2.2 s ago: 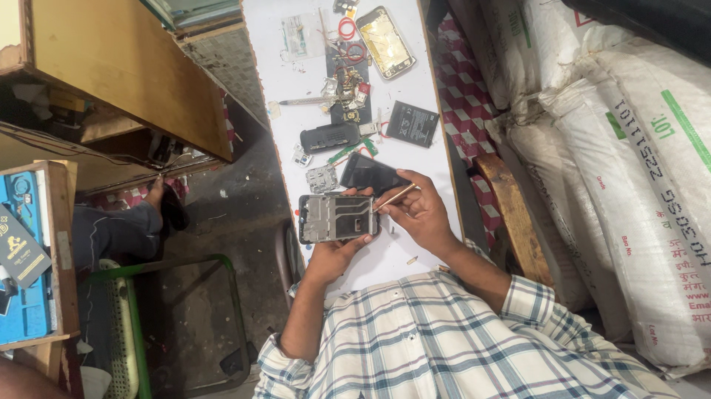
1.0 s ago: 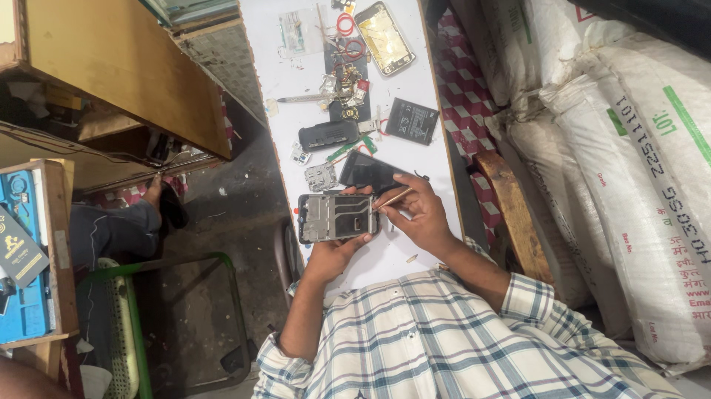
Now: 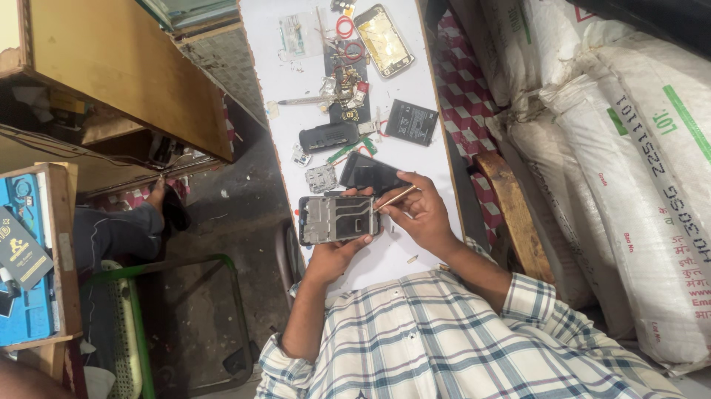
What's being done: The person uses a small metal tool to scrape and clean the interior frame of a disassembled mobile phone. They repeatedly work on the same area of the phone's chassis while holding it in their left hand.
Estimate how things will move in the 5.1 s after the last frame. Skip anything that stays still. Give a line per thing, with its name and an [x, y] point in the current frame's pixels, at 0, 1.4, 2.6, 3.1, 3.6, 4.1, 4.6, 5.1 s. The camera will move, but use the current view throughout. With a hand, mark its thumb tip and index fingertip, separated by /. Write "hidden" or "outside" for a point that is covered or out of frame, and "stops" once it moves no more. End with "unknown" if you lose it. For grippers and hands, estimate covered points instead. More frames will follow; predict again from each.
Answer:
gray phone chassis: [339, 219] [336, 223] [329, 217] [332, 218] [333, 208] [330, 205] [331, 198] [336, 197]
thin metal scraping tool: [394, 198] [410, 197] [412, 191] [410, 195] [406, 188] [409, 183] [406, 188] [404, 198]
left hand: [372, 239]/[355, 191] [351, 265]/[361, 214] [343, 254]/[353, 205] [349, 255]/[355, 204] [353, 234]/[350, 189] [353, 227]/[343, 184] [351, 220]/[350, 188] [346, 223]/[364, 204]
right hand: [386, 211]/[397, 175] [399, 206]/[417, 176] [402, 202]/[421, 168] [401, 204]/[418, 171] [395, 199]/[409, 162] [401, 192]/[419, 156] [397, 197]/[416, 165] [394, 208]/[413, 176]

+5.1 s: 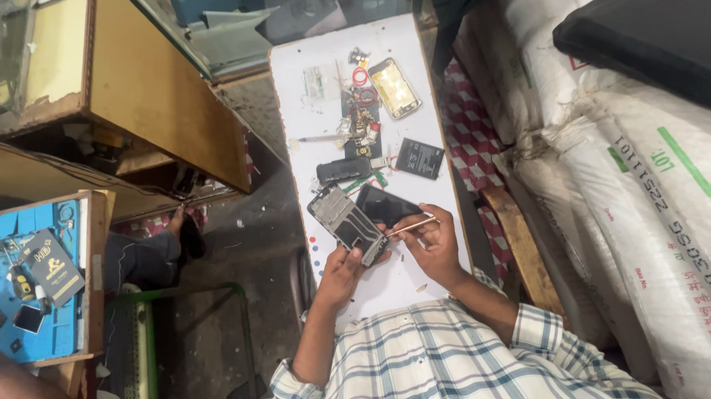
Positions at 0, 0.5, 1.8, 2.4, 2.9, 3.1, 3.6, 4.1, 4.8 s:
thin metal scraping tool: [412, 226] [405, 230] stops
left hand: [357, 248]/[374, 231] [360, 249]/[375, 234] [360, 250]/[375, 232] [361, 257]/[371, 244] [372, 262]/[371, 230] [373, 263]/[369, 229] [372, 263]/[370, 231] [372, 264]/[371, 235] [376, 267]/[371, 234]
right hand: [402, 235]/[420, 206] [397, 239]/[411, 212] stops

